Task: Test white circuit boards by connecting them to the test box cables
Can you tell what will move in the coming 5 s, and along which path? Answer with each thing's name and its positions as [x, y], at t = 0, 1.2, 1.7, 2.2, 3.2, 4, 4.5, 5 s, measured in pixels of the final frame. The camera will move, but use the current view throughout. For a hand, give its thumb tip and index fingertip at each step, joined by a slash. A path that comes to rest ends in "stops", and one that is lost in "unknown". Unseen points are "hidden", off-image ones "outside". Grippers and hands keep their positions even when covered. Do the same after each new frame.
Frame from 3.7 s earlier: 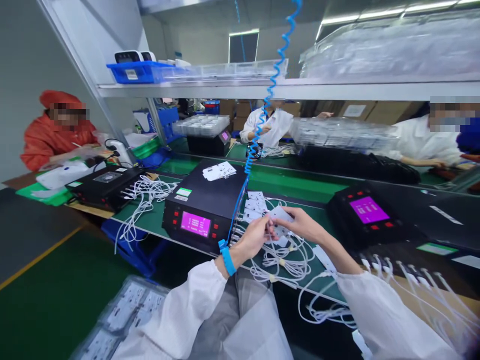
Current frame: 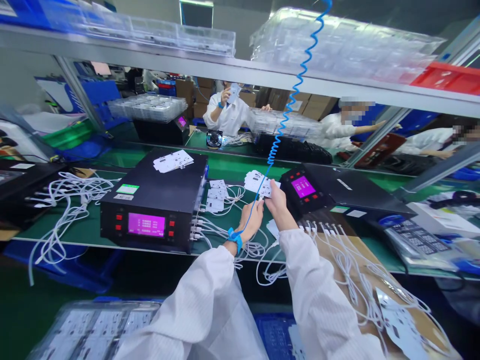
bunch of white circuit boards: [258, 184] [256, 191] [260, 184] [240, 183] [253, 180] [269, 179] [263, 191] [264, 190]
white test cables: [251, 243] [241, 236] [238, 238] [239, 238] [241, 238] [240, 237] [241, 242] [244, 238]
left hand: [262, 202]/[265, 211] [231, 191]/[229, 193] [219, 190]/[222, 193] [233, 193]/[233, 199] [246, 200]/[244, 200] [239, 202]/[241, 203] unknown
right hand: [270, 178]/[269, 182] [259, 188]/[262, 182] [260, 184]/[260, 177] [245, 185]/[240, 180] [271, 177]/[258, 182] [280, 176]/[277, 178] [265, 190]/[278, 189] [268, 186]/[268, 182]

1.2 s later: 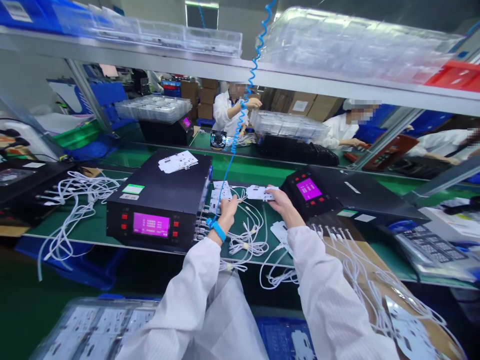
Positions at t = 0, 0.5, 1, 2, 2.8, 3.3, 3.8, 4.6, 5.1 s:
bunch of white circuit boards: [260, 193] [264, 185] [244, 185] [258, 182] [274, 181] [267, 193] [268, 192] [258, 179] [259, 187]
white circuit board: [221, 188] [221, 188] [221, 188] [221, 188] [221, 188] [221, 188] [225, 183] [253, 199] hidden
left hand: [234, 192]/[232, 194] [223, 191]/[226, 194] [237, 195]/[238, 201] [250, 202]/[249, 202] [243, 204]/[245, 205] unknown
right hand: [263, 190]/[267, 184] [265, 185]/[264, 178] [249, 186]/[245, 181] [276, 179]/[263, 184] [285, 178]/[282, 179] [270, 191]/[283, 191] [272, 187]/[272, 183] [259, 184]/[253, 178] [256, 196]/[256, 193]

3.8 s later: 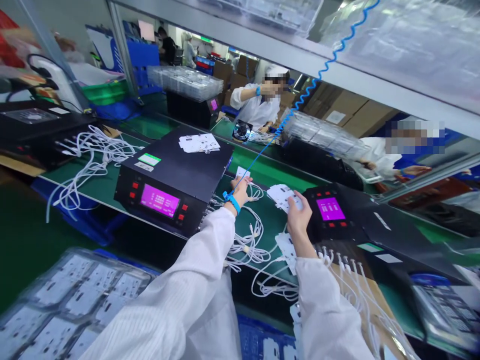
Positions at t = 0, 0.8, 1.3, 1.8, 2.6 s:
bunch of white circuit boards: [284, 198] [282, 183] [280, 191] [294, 184] [289, 185]
white circuit board: [241, 177] [275, 203] hidden hidden hidden
white test cables: [247, 240] [252, 243] [252, 243] [255, 250] [252, 246]
left hand: [244, 169]/[246, 174] [274, 187]/[267, 199] [277, 189]/[275, 199] [282, 202]/[281, 206] [279, 204]/[276, 200]
right hand: [291, 195]/[291, 191] [281, 188]/[275, 180] [274, 200]/[273, 196] [307, 184]/[299, 188] [303, 188]/[295, 189]

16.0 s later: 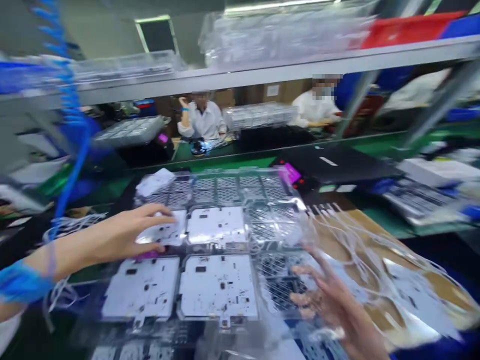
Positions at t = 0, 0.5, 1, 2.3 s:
white circuit board: [163, 228] [172, 220] [221, 215] [159, 267]
left hand: [159, 240]/[175, 224] [167, 232]/[190, 223] [221, 234]/[229, 224] [144, 290]/[165, 279]
right hand: [311, 275]/[305, 244] [301, 265]/[300, 242] [306, 267]/[303, 243] unknown

